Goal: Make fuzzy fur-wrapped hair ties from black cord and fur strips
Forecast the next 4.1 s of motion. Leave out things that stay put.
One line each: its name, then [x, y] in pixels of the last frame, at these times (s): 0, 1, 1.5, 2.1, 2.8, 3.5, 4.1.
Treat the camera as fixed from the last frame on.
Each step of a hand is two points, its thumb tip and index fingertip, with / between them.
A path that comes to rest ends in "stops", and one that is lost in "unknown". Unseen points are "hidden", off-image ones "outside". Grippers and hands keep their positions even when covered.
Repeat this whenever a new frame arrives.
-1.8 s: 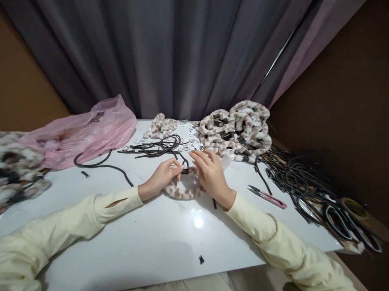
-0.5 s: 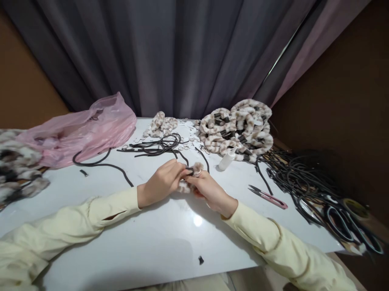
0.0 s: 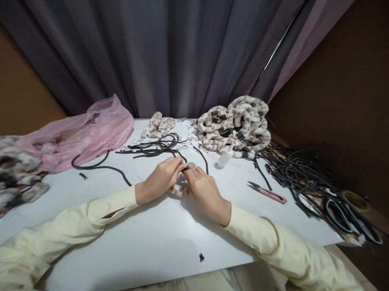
white and brown spotted fur hair tie: [181, 184] [185, 198] [185, 197] [185, 195] [189, 226] [172, 188] [176, 179]
short black cord: [185, 169] [190, 176] [189, 176] [190, 173] [194, 202] [186, 178] [186, 175]
left hand: [185, 166]/[182, 171] [184, 176]/[191, 177] [182, 177]/[186, 182] [185, 172]/[187, 170] [187, 208]/[173, 215] [189, 175]/[181, 189] [191, 181]/[184, 187]
right hand: [190, 179]/[184, 179] [188, 170]/[190, 180] [189, 171]/[194, 176] [190, 168]/[199, 172] [194, 199]/[190, 205] [190, 181]/[186, 184] [190, 179]/[182, 171]

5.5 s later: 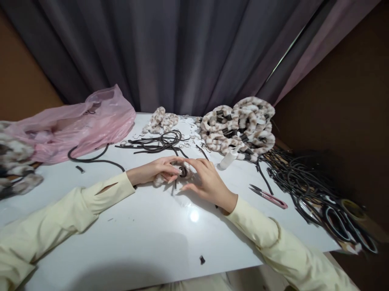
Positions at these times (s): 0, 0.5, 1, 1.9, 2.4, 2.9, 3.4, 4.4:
white and brown spotted fur hair tie: [174, 178] [173, 178] [178, 180] [182, 177] [168, 180] [165, 184] [164, 184] [190, 180]
short black cord: [184, 171] [184, 176] [186, 179] [222, 191] [213, 186] [191, 175] [186, 176] [192, 172]
left hand: [181, 171]/[188, 164] [183, 173]/[189, 167] [186, 175]/[190, 177] [189, 177]/[185, 182] [185, 172]/[186, 180] [188, 173]/[185, 178] [192, 169]/[181, 177] [185, 182]/[181, 186]
right hand: [183, 187]/[183, 160] [187, 183]/[189, 184] [198, 175]/[205, 183] [221, 196]/[226, 196] [205, 176]/[202, 177] [198, 168]/[188, 175] [192, 171]/[190, 180] [203, 162]/[191, 166]

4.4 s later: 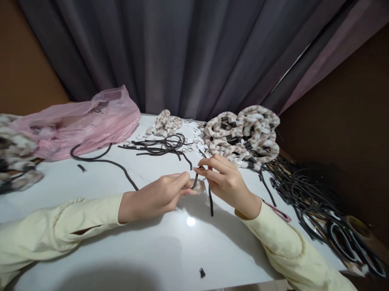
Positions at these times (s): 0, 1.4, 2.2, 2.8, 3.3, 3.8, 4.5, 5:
white and brown spotted fur hair tie: [193, 187] [182, 183] [190, 188] [194, 189] [190, 192] [194, 186] [190, 176] [178, 180]
short black cord: [196, 179] [186, 174] [195, 179] [191, 176] [188, 185] [190, 178] [191, 166] [182, 170]
left hand: [188, 189]/[184, 193] [179, 168]/[181, 165] [184, 185]/[191, 187] [192, 200]/[186, 205] [189, 205]/[183, 210] [186, 187]/[194, 193] [187, 172]/[187, 175] [189, 162]/[179, 171]
right hand: [207, 169]/[195, 173] [185, 184]/[195, 197] [200, 177]/[191, 177] [198, 177]/[190, 171] [199, 206]/[194, 197] [195, 185]/[193, 190] [198, 174]/[191, 172] [180, 181]/[179, 175]

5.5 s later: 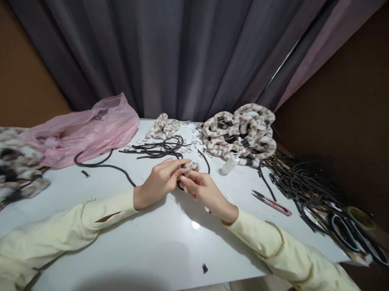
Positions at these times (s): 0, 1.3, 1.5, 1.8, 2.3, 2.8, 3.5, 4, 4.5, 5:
white and brown spotted fur hair tie: [187, 171] [191, 178] [194, 179] [196, 188] [190, 186] [190, 184] [191, 180] [189, 181] [192, 180] [186, 182]
short black cord: [179, 184] [189, 174] [192, 172] [192, 180] [190, 181] [191, 174] [189, 176] [190, 174] [190, 177] [188, 173]
left hand: [181, 168]/[188, 165] [185, 170]/[182, 180] [188, 173]/[188, 181] [190, 194]/[199, 196] [188, 193]/[181, 200] [186, 193]/[192, 192] [190, 183]/[190, 180] [186, 174]/[185, 177] [188, 182]/[186, 183] [190, 166]/[181, 173]
right hand: [181, 176]/[186, 189] [201, 170]/[193, 174] [196, 168]/[193, 174] [192, 178]/[193, 187] [197, 192]/[191, 189] [190, 191]/[195, 196] [197, 181]/[191, 186] [193, 181]/[189, 175] [197, 184]/[189, 182] [201, 177]/[192, 168]

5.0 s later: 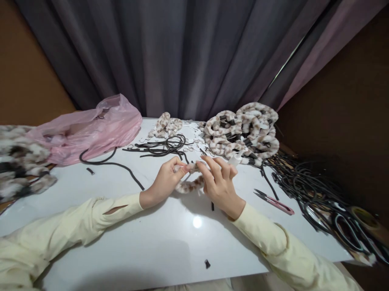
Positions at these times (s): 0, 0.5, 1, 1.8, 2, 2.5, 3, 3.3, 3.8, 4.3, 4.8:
white and brown spotted fur hair tie: [189, 179] [183, 178] [195, 174] [194, 186] [195, 190] [194, 190] [184, 180] [183, 180] [194, 176] [197, 173] [195, 170]
short black cord: [191, 171] [184, 170] [186, 187] [196, 173] [198, 175] [197, 173] [186, 167] [188, 169] [193, 177] [194, 178] [184, 196]
left hand: [193, 164]/[184, 171] [187, 157]/[177, 169] [187, 171]/[185, 179] [192, 172]/[187, 182] [195, 180]/[192, 190] [192, 175]/[188, 183] [189, 159]/[181, 166] [192, 163]/[183, 169] [199, 168]/[187, 177] [192, 181]/[189, 192] [188, 173]/[186, 178]
right hand: [204, 175]/[195, 166] [184, 181]/[182, 173] [189, 187]/[192, 199] [209, 170]/[202, 173] [209, 169]/[200, 174] [208, 167]/[199, 162] [194, 185]/[185, 180] [186, 176]/[183, 176] [192, 175]/[189, 187] [186, 184]/[189, 184] [188, 179]/[189, 194]

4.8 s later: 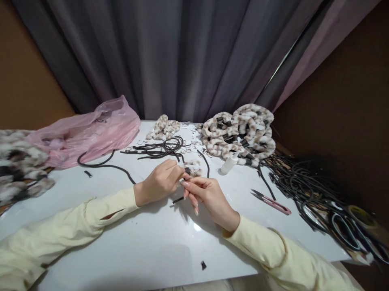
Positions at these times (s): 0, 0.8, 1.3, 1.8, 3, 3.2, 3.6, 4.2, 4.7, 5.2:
white and brown spotted fur hair tie: [191, 171] [185, 173] [186, 173] [183, 176] [188, 176] [189, 178] [188, 183] [192, 188] [191, 174] [189, 177]
short black cord: [180, 197] [186, 179] [188, 176] [195, 180] [194, 176] [195, 179] [195, 180] [191, 179] [186, 172] [187, 172]
left hand: [184, 174]/[182, 179] [186, 176]/[182, 183] [187, 177]/[183, 181] [189, 195]/[185, 199] [187, 186]/[182, 191] [188, 189]/[182, 193] [189, 195]/[180, 200] [188, 197]/[194, 200] [185, 167]/[180, 175] [188, 164]/[180, 175]
right hand: [184, 180]/[185, 195] [196, 179]/[188, 181] [198, 176]/[187, 170] [195, 184]/[187, 185] [206, 176]/[200, 174] [199, 186]/[196, 180] [192, 182]/[196, 186] [185, 180]/[193, 186] [198, 187]/[187, 186] [179, 182]/[177, 181]

